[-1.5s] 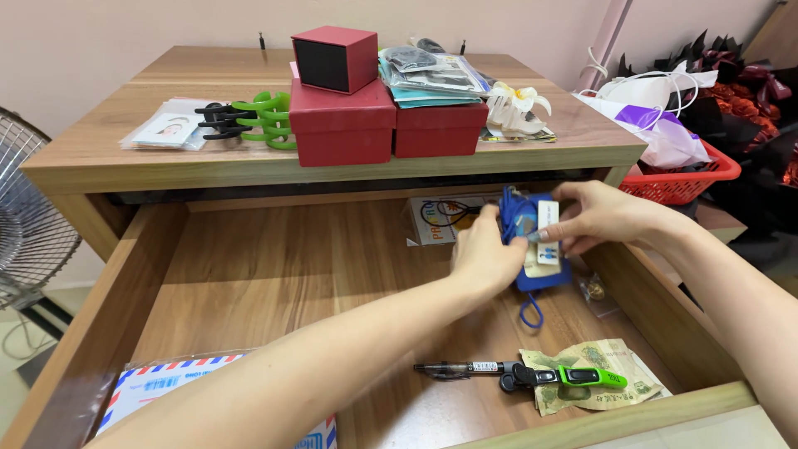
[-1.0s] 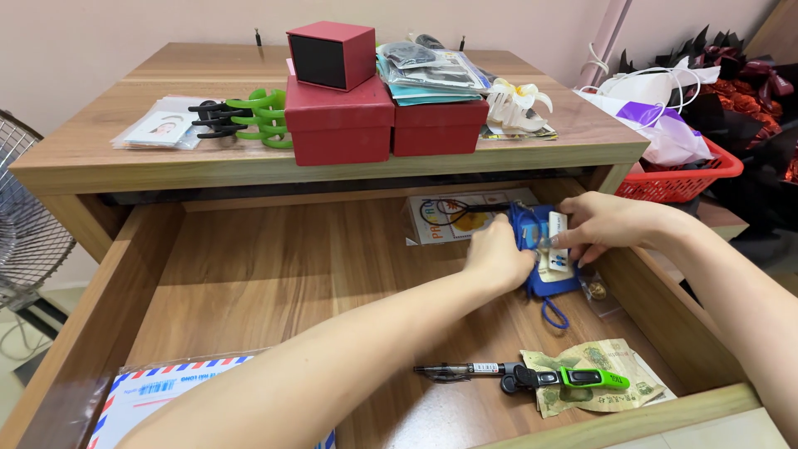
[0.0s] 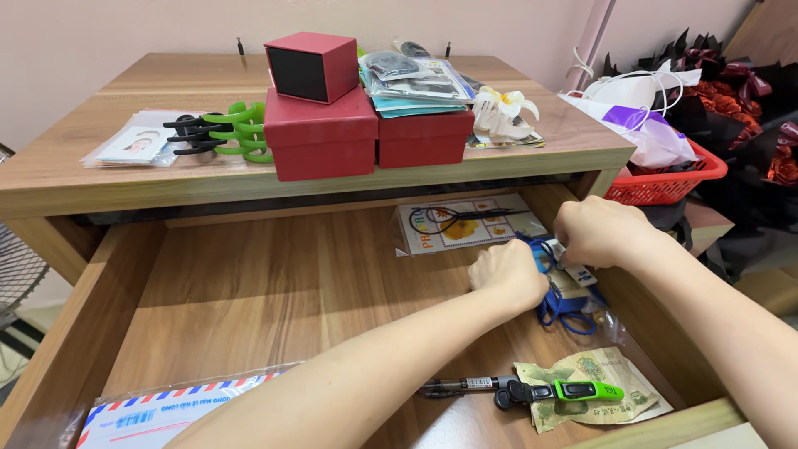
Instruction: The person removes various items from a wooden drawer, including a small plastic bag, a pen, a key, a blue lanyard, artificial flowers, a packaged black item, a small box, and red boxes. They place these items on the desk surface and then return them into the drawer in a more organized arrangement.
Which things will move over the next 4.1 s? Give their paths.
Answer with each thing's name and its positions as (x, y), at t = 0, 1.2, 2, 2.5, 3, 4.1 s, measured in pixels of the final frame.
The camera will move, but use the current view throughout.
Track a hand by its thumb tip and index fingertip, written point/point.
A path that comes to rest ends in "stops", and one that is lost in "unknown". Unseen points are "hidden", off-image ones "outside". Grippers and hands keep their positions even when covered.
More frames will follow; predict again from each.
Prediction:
white and yellow flower hair clip: (504, 114) (504, 114) (504, 114) (509, 99) (518, 95) (577, 101)
left hand: (534, 276)/(517, 270) (566, 245)/(554, 207) (517, 134)/(528, 117) (530, 163)/(510, 95) (534, 144)/(514, 72) (598, 127)/(560, 98)
right hand: (565, 262)/(564, 248) (561, 209)/(557, 205) (588, 122)/(579, 115) (532, 94)/(543, 104) (518, 90)/(532, 77) (602, 99)/(601, 110)

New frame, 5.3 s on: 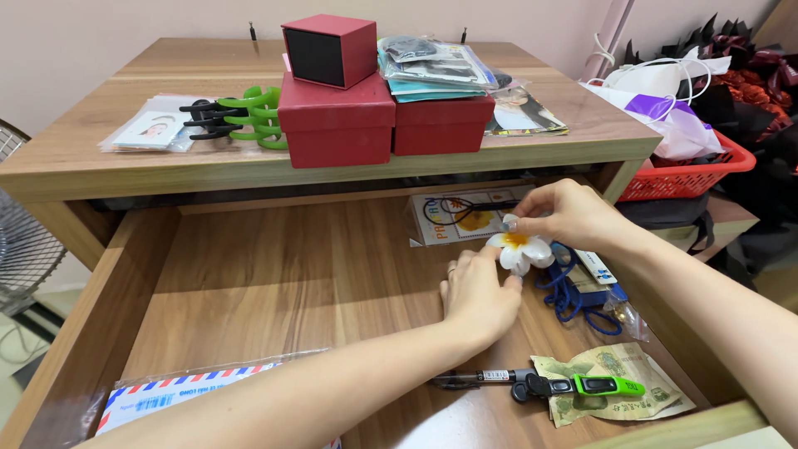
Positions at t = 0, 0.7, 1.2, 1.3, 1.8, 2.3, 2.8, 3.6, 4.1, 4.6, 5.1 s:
long black item in pink and clear packaging: (499, 79) (499, 79) (499, 79) (499, 79) (499, 79) (499, 79) (499, 79) (489, 35) (529, 25) (580, 3) outside
left hand: (512, 279)/(502, 257) (514, 287)/(503, 258) (508, 280)/(484, 231) (512, 281)/(484, 227) (575, 241)/(556, 142) (623, 137)/(555, 79) (547, 106)/(486, 70) (565, 89)/(488, 71) (593, 62)/(522, 76) (585, 74)/(558, 68) (615, 61)/(572, 50)
right hand: (509, 228)/(513, 220) (503, 224)/(495, 214) (507, 222)/(502, 213) (504, 222)/(502, 212) (548, 169)/(541, 159) (609, 49)/(604, 51) (500, 77)/(529, 64) (509, 92)/(535, 68) (564, 62)/(587, 52) (589, 95)/(607, 90) (651, 91)/(617, 78)

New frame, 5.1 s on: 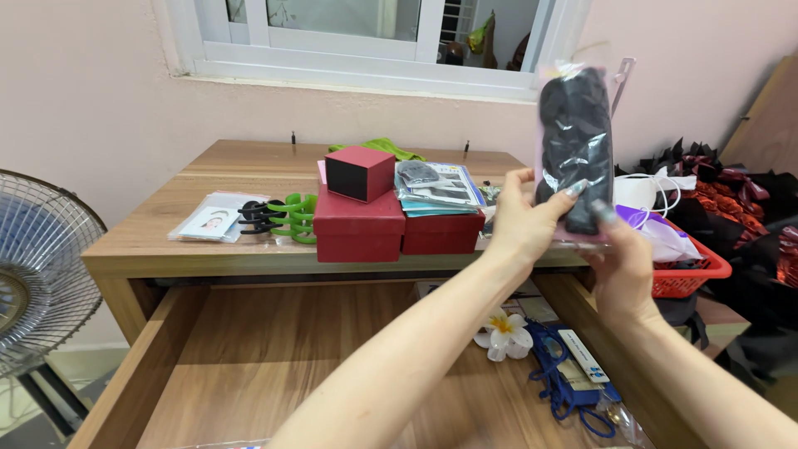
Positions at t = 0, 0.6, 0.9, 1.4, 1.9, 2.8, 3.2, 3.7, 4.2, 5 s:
long black item in pink and clear packaging: (576, 150) (574, 198) (588, 213) (572, 231) (539, 210) (469, 339) (438, 332) (436, 337) (450, 330) (474, 317)
left hand: (576, 190)/(545, 176) (555, 210)/(533, 196) (554, 229)/(533, 210) (527, 235)/(512, 216) (533, 239)/(514, 206) (425, 317)/(456, 298) (401, 308)/(410, 302) (433, 319)/(417, 307) (450, 339)/(438, 299) (455, 311)/(444, 279)
right hand: (606, 215)/(582, 201) (574, 199)/(564, 214) (572, 200)/(567, 213) (545, 218)/(542, 221) (547, 193)/(547, 194) (585, 279)/(548, 285) (518, 297)/(507, 300) (515, 298)/(511, 302) (524, 282)/(530, 294) (536, 277)/(544, 296)

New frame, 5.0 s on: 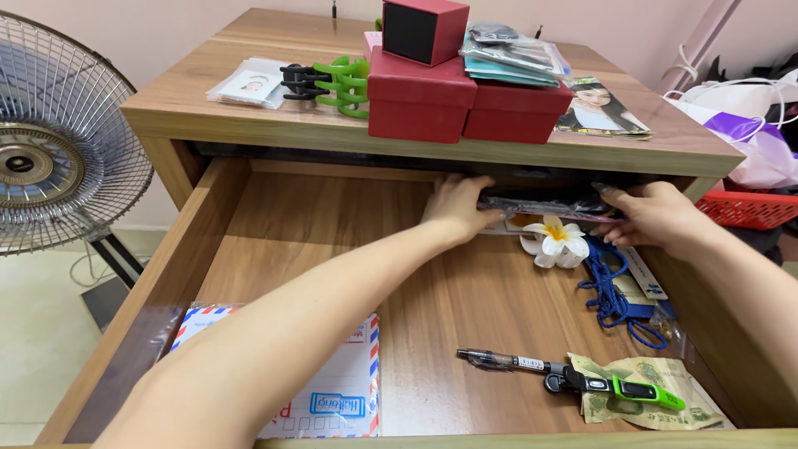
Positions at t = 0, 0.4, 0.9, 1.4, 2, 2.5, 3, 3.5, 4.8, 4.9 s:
left hand: (504, 215)/(494, 183) (506, 212)/(494, 182) (494, 217)/(495, 194) (525, 228)/(522, 215) (566, 215)/(567, 206) (606, 138)/(599, 133) (632, 42)/(630, 34) (655, 31)/(667, 17) (508, 35)/(498, 43) (510, 34)/(496, 46)
right hand: (600, 189)/(603, 211) (605, 210)/(611, 204) (598, 225)/(614, 213) (582, 219)/(594, 207) (595, 196)/(590, 199) (631, 140)/(609, 135) (652, 42)/(636, 37) (634, 48)/(620, 52) (538, 58)/(539, 44) (538, 53)/(533, 48)

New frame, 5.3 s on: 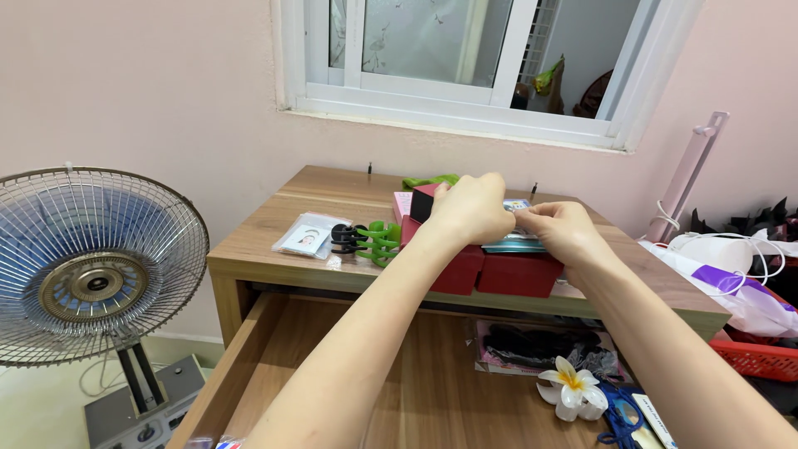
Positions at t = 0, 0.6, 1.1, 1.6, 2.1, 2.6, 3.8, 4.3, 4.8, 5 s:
small clear bag with dark item: hidden (530, 179) (557, 174) (558, 229) (516, 301) (521, 380) outside stops
left hand: (506, 212)/(497, 208) (527, 182)/(515, 159) (560, 183)/(556, 155) (562, 226)/(561, 203) (518, 297)/(524, 273) (512, 371)/(518, 361) outside/(557, 423) (585, 392)/(575, 361) (591, 288)/(589, 269) (564, 238)/(544, 227)
right hand: (504, 224)/(510, 222) (539, 196)/(547, 197) (568, 194)/(573, 194) (589, 221)/(567, 236) (541, 283)/(538, 295) (539, 348)/(540, 360) (577, 436)/(593, 436) (592, 372)/(591, 375) (595, 270)/(600, 273) (577, 241)/(580, 237)

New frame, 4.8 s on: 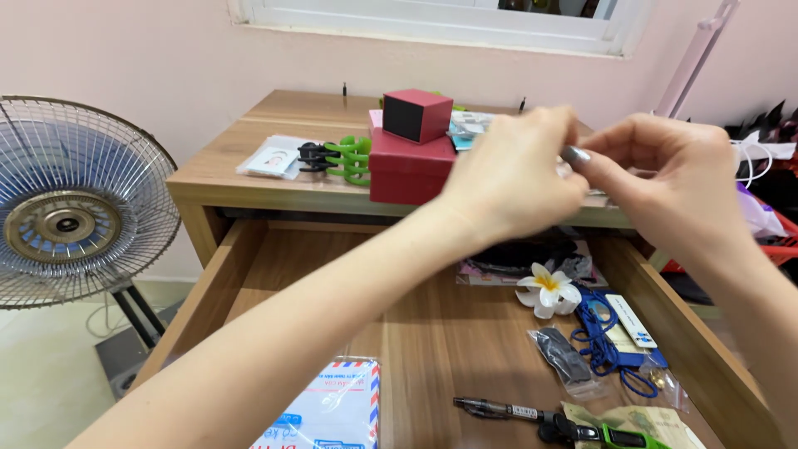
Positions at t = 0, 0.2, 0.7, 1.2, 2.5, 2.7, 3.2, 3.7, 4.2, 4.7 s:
blue and white pack of hair pins: (471, 123) (471, 123) (471, 123) (493, 111) (525, 106) (530, 108) (548, 131) (573, 172) (602, 206) (599, 211)
small red box with black end: (418, 115) (418, 115) (402, 100) (318, 123) stops
left hand: (568, 171)/(569, 156) (543, 123)/(524, 116) (478, 134)/(461, 113) (485, 135)/(483, 123) (525, 106)/(492, 79) (530, 119)/(488, 69) (567, 159)/(532, 102) (570, 210)/(576, 138) (597, 239)/(542, 182) (603, 262)/(594, 250)
right hand: (575, 159)/(580, 162) (558, 130)/(561, 126) (529, 119)/(544, 103) (508, 140)/(510, 117) (569, 144)/(569, 125) (577, 148)/(575, 127) (603, 157)/(605, 141) (606, 161)/(597, 159) (617, 183)/(613, 179) (610, 186)/(609, 184)

